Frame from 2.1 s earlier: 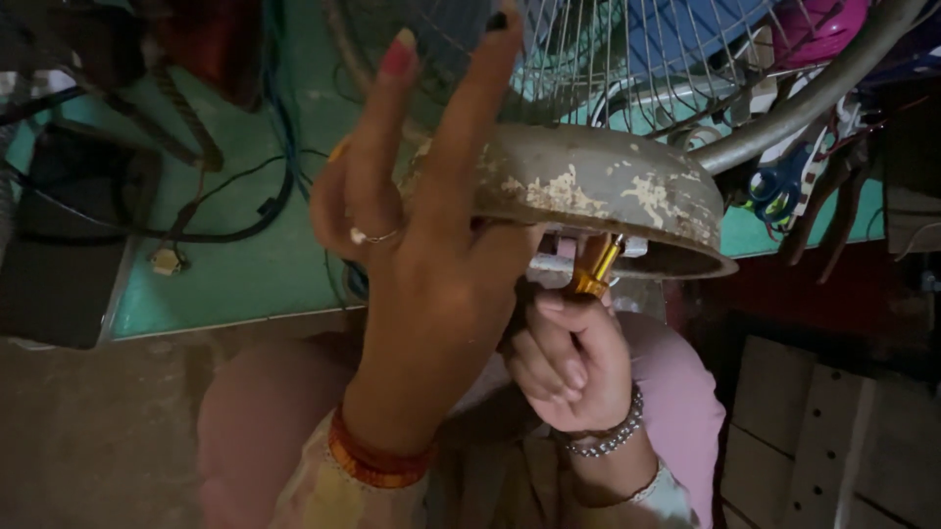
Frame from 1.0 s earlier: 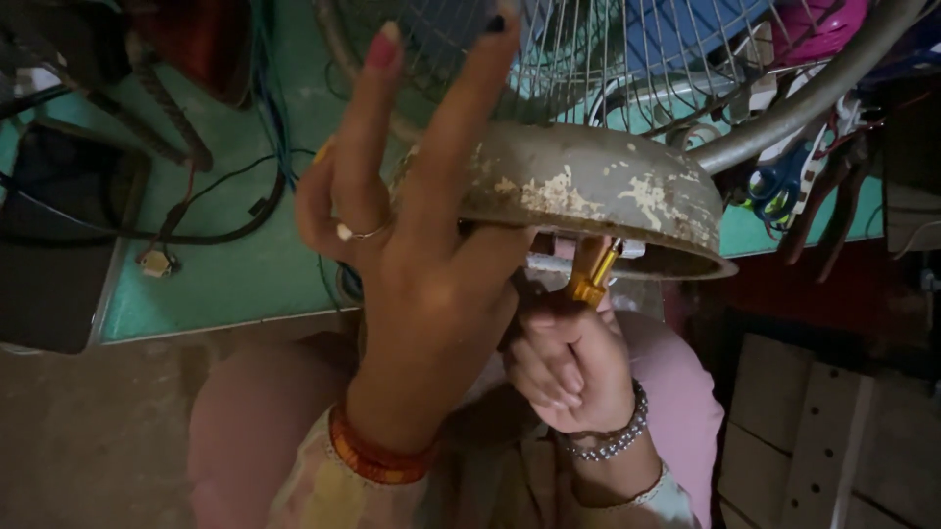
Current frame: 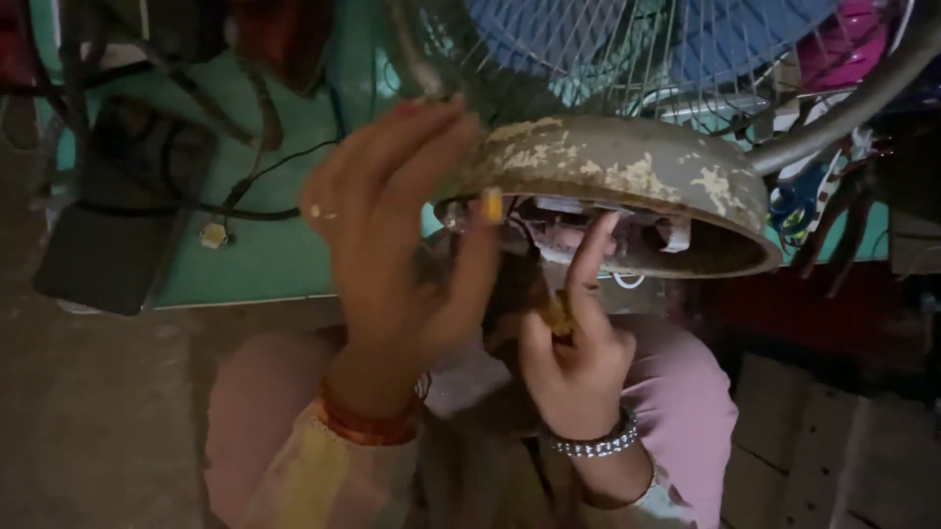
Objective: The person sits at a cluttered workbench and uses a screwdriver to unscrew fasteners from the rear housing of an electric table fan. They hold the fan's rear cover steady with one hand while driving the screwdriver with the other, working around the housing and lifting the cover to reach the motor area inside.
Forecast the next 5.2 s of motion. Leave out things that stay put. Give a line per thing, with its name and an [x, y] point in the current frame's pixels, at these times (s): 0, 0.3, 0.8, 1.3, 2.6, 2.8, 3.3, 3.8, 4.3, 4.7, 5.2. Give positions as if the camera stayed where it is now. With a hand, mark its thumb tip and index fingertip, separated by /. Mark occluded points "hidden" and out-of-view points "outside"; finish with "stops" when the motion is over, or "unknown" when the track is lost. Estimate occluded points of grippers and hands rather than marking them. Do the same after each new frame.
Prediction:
yellow-handled screwdriver: [554, 313] [533, 323] [527, 334] [535, 332] [575, 285] [579, 281] [571, 280] [570, 281] [571, 281] [478, 371] [556, 287]
table fan with blue blades and chipped grey base: [635, 137] [611, 130] [613, 137] [608, 136] [611, 132] [609, 131] [605, 130] [605, 129] [605, 130] [600, 134] [608, 126]
left hand: [469, 203]/[474, 140] [473, 207]/[499, 150] [456, 203]/[493, 159] [449, 197]/[490, 163] [460, 189]/[492, 163] [457, 189]/[491, 163] [456, 191]/[488, 165] [458, 188]/[489, 161] [469, 184]/[486, 161] [466, 193]/[483, 165] [466, 185]/[491, 161]
right hand: [544, 307]/[602, 220] [518, 321]/[577, 224] [510, 324]/[593, 229] [516, 322]/[575, 230] [579, 312]/[562, 275] [581, 305]/[561, 270] [574, 301]/[547, 271] [575, 302]/[546, 270] [574, 301]/[544, 271] [481, 390]/[488, 354] [553, 318]/[562, 273]

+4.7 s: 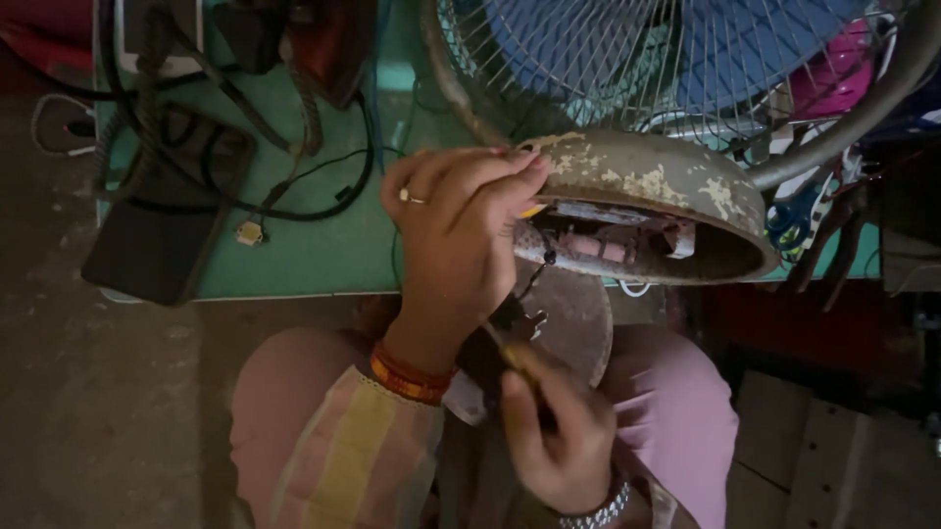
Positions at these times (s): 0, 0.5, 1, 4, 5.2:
yellow-handled screwdriver: [512, 359] [584, 284] [579, 274] [625, 293] [609, 295]
table fan with blue blades and chipped grey base: [641, 145] [649, 138] [648, 136] [617, 152] [635, 147]
left hand: [518, 193]/[537, 168] [520, 185]/[545, 165] [514, 182]/[543, 158] [548, 220]/[557, 205] [549, 226]/[553, 219]
right hand: [514, 376]/[520, 343] [581, 313]/[588, 273] [576, 301]/[575, 264] [603, 366]/[601, 351] [595, 304]/[604, 300]

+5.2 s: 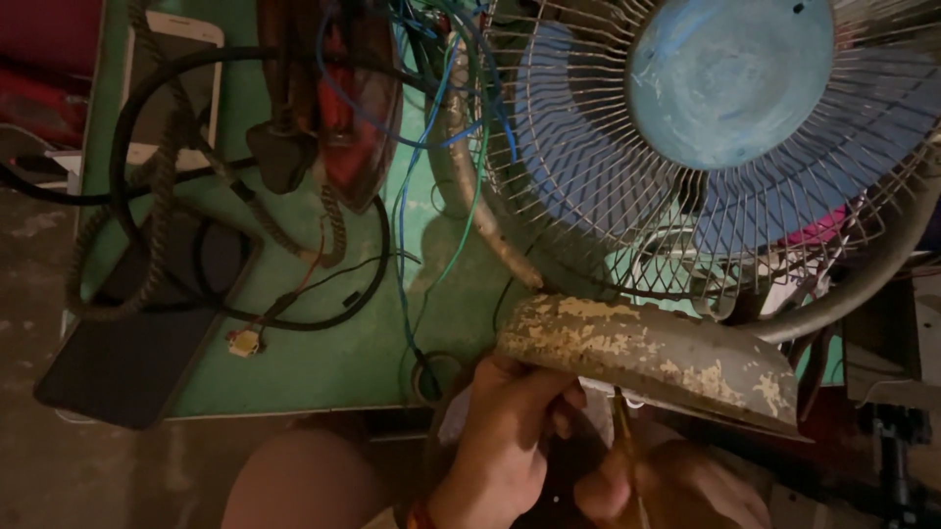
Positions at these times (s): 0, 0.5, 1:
yellow-handled screwdriver: [626, 453] [638, 455] [650, 458]

